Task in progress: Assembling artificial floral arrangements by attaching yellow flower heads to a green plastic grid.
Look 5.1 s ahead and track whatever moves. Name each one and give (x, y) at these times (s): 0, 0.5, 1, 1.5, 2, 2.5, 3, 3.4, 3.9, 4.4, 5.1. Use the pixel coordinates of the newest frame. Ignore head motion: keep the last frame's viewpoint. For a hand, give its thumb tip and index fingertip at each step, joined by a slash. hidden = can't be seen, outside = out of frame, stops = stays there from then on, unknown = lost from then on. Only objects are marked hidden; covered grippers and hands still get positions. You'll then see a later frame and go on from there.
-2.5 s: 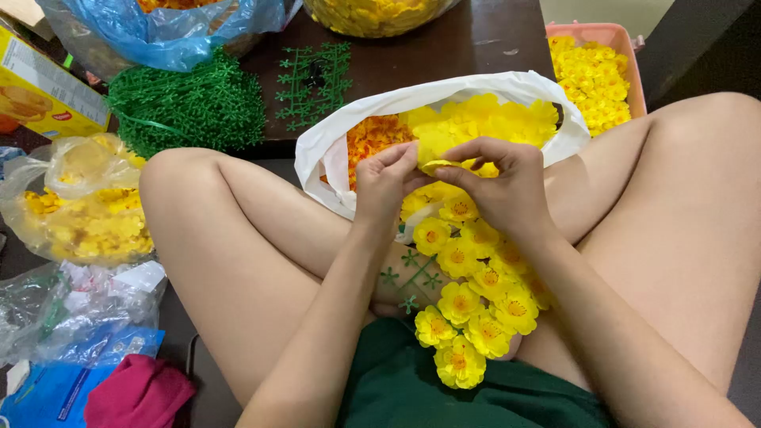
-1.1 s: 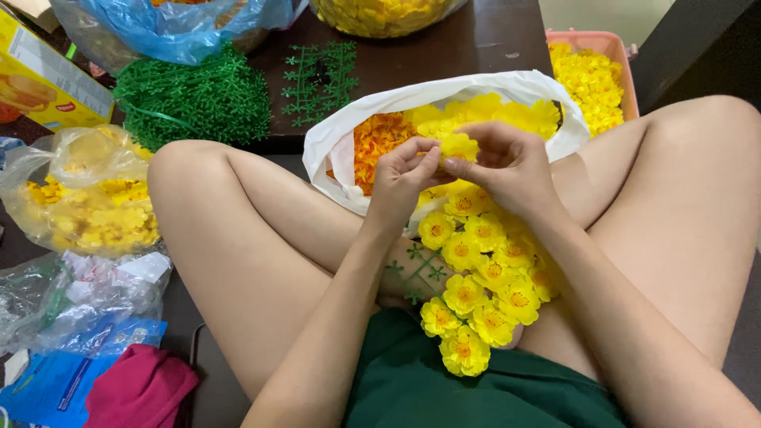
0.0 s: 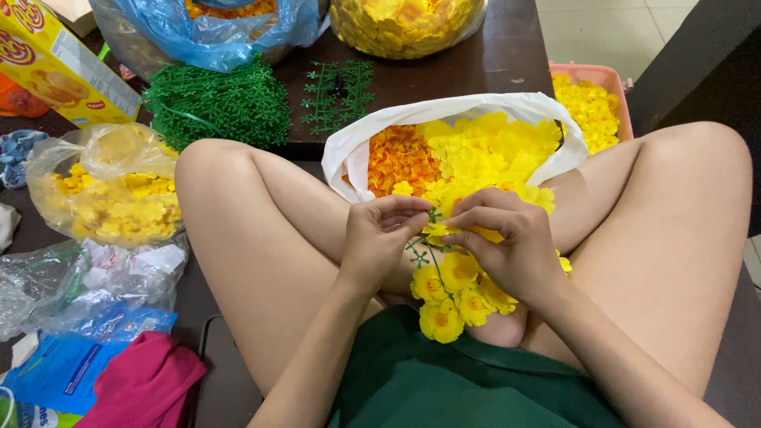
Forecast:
green plastic grid with yellow flowers: (476, 256) (477, 256) (487, 260) (489, 265) (481, 267) stops
yellow flower head: (439, 229) (437, 226) (441, 228) (433, 235) (426, 244) stops
yellow flower head: hidden hidden hidden hidden hidden hidden hidden hidden (436, 161) (449, 161) (492, 148)
left hand: (433, 216)/(429, 202) (429, 215)/(437, 204) (434, 224)/(439, 212) (402, 204)/(413, 193) (381, 194)/(384, 187) (385, 184)/(380, 172) (373, 186)/(389, 171) (391, 158)/(393, 157) (436, 157)/(431, 153) (443, 157)/(447, 150) (441, 138)/(445, 138)
right hand: (446, 231)/(450, 229) (443, 230)/(448, 224) (443, 229)/(446, 230) (437, 241)/(444, 229) (407, 175)/(415, 180) (407, 177)/(414, 179) (418, 160)/(422, 149) (422, 142)/(415, 147) (444, 162)/(441, 159) (456, 156)/(456, 155) (495, 144)/(491, 133)

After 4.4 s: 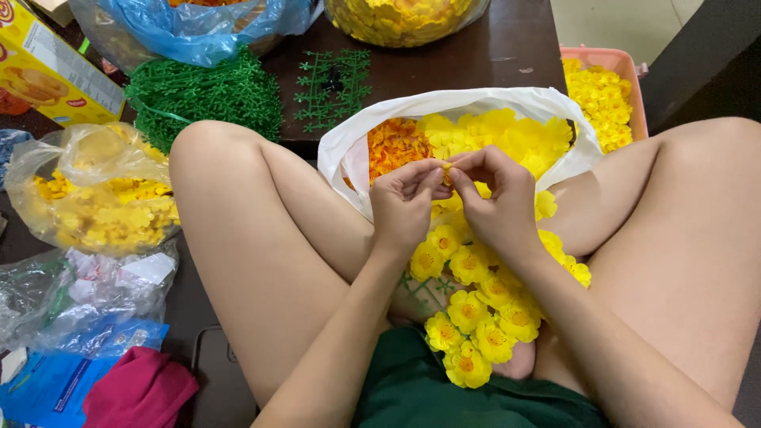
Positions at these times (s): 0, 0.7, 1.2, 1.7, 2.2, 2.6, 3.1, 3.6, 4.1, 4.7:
yellow flower head: (446, 174) (495, 156) (478, 143) (470, 159) (483, 160) (500, 160) (496, 161) (493, 161) (454, 175) (450, 176)
left hand: (439, 169)/(444, 161) (438, 141)/(443, 141) (463, 130)/(462, 128) (465, 145)/(461, 139) (466, 153)/(473, 148) (456, 142)/(438, 121) (445, 159)/(436, 141) (435, 121)/(433, 137) (439, 166)/(426, 168) (446, 163)/(442, 157)
right hand: (453, 169)/(453, 168) (498, 153)/(492, 140) (487, 153)/(496, 138) (472, 162)/(476, 152) (480, 165)/(484, 156) (484, 162)/(490, 145) (477, 165)/(488, 152) (478, 167)/(489, 149) (447, 183)/(455, 163) (456, 178)/(461, 165)

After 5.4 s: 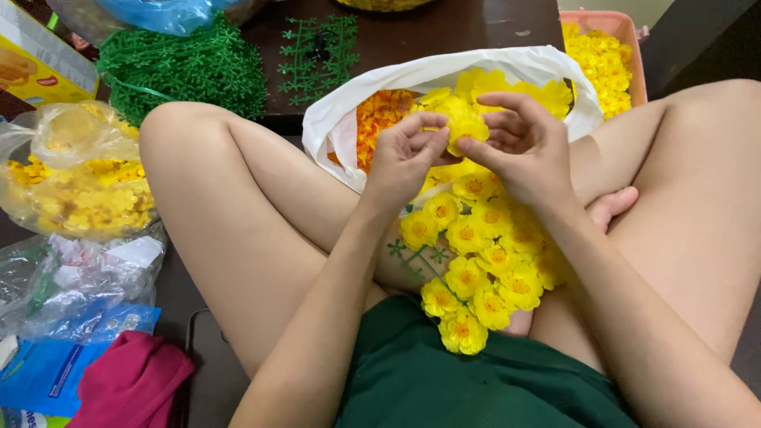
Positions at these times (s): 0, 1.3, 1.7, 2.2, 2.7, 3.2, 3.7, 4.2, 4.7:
green plastic grid with yellow flowers: (482, 247) (504, 227) (509, 228) (513, 227) (521, 227) (513, 236) stops
yellow flower head: (464, 131) (467, 216) (470, 217) (476, 215) (491, 212) (443, 222) stops
left hand: (447, 131)/(452, 121) (455, 211)/(449, 200) (460, 208)/(462, 205) (466, 206)/(468, 212) (479, 216)/(481, 217) (358, 165)/(376, 157) (382, 172)/(384, 172) (375, 171)/(378, 174) (378, 147)/(381, 156)
right hand: (457, 142)/(482, 103) (478, 233)/(476, 221) (481, 231)/(478, 230) (480, 230)/(480, 231) (503, 226)/(506, 223) (456, 185)/(475, 177) (398, 160)/(398, 157) (417, 124)/(423, 111) (431, 132)/(428, 117)

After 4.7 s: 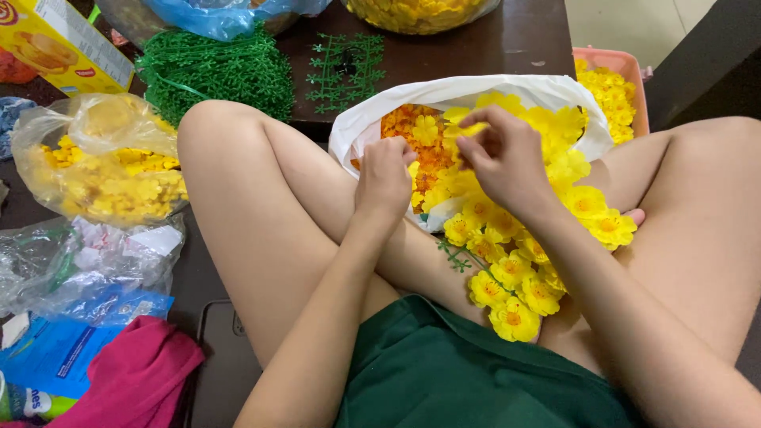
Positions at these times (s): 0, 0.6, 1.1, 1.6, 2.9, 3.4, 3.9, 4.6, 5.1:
yellow flower head: hidden hidden hidden hidden (465, 170) (467, 168) (457, 169) (466, 129) (462, 130)
left hand: (407, 151)/(409, 160) (418, 127)/(415, 147) (417, 128)/(411, 148) (409, 159)/(403, 156) (459, 161)/(461, 158) (463, 154)/(466, 156) (417, 128)/(418, 125) (419, 132)/(415, 128) (434, 134)/(422, 128)
right hand: (461, 140)/(459, 125) (468, 167)/(467, 155) (467, 168)/(466, 155) (466, 168)/(466, 158) (468, 173)/(472, 164) (469, 169)/(480, 159) (461, 162)/(456, 164) (457, 137)/(461, 124) (457, 138)/(461, 127)

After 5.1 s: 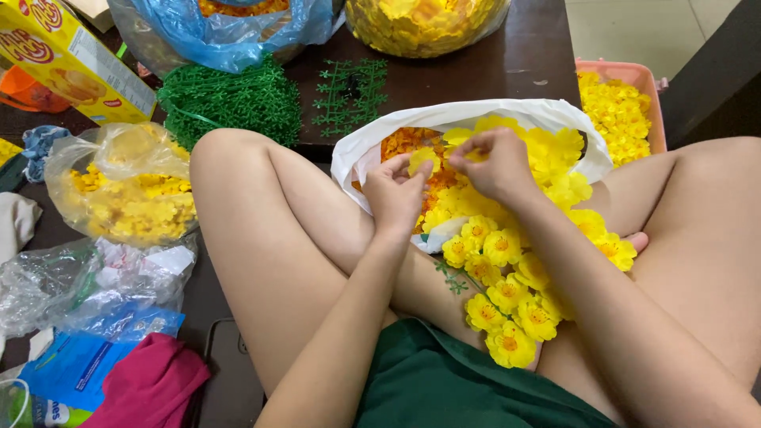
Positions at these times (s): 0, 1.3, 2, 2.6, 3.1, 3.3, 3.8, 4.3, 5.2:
yellow flower head: (455, 156) (446, 156) (485, 174) (465, 186) (463, 177) (467, 176) (478, 172) (493, 174) (520, 157)
left hand: (426, 162)/(416, 155) (436, 164)/(443, 161) (426, 168)/(426, 158) (454, 169)/(463, 171) (462, 169)/(465, 165) (465, 171)/(466, 165) (473, 173)/(477, 164) (461, 158)/(464, 159) (463, 130)/(454, 128)
right hand: (451, 164)/(455, 153) (454, 147)/(444, 151) (478, 179)/(476, 169) (458, 196)/(458, 175) (465, 191)/(475, 176) (467, 189)/(476, 176) (469, 181)/(484, 172) (487, 177)/(490, 163) (515, 161)/(528, 140)

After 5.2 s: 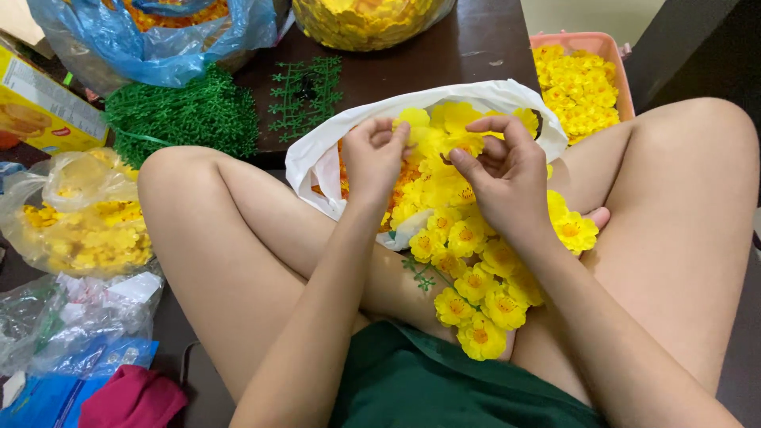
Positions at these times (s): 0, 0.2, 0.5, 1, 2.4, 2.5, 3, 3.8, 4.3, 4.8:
green plastic grid with yellow flowers: (490, 259) (490, 259) (490, 259) (490, 259) (477, 241) (477, 241) (474, 242) (474, 240) (477, 237) (480, 260)
yellow flower head: (461, 147) (436, 160) (421, 167) (428, 160) (407, 239) (407, 240) (402, 242) (406, 236) (417, 227) (386, 271)
left hand: (406, 124)/(400, 123) (409, 142)/(408, 141) (413, 159)/(414, 152) (418, 172)/(419, 163) (396, 234)/(396, 219) (397, 230)/(396, 216) (391, 233)/(396, 222) (392, 232)/(394, 219) (408, 223)/(414, 218) (339, 199)/(336, 202)
right hand: (457, 152)/(468, 129) (430, 171)/(444, 149) (421, 177)/(432, 159) (418, 176)/(441, 142) (410, 247)/(412, 234) (409, 249)/(410, 236) (401, 254)/(406, 241) (404, 246)/(411, 236) (413, 233)/(425, 220) (399, 281)/(390, 259)

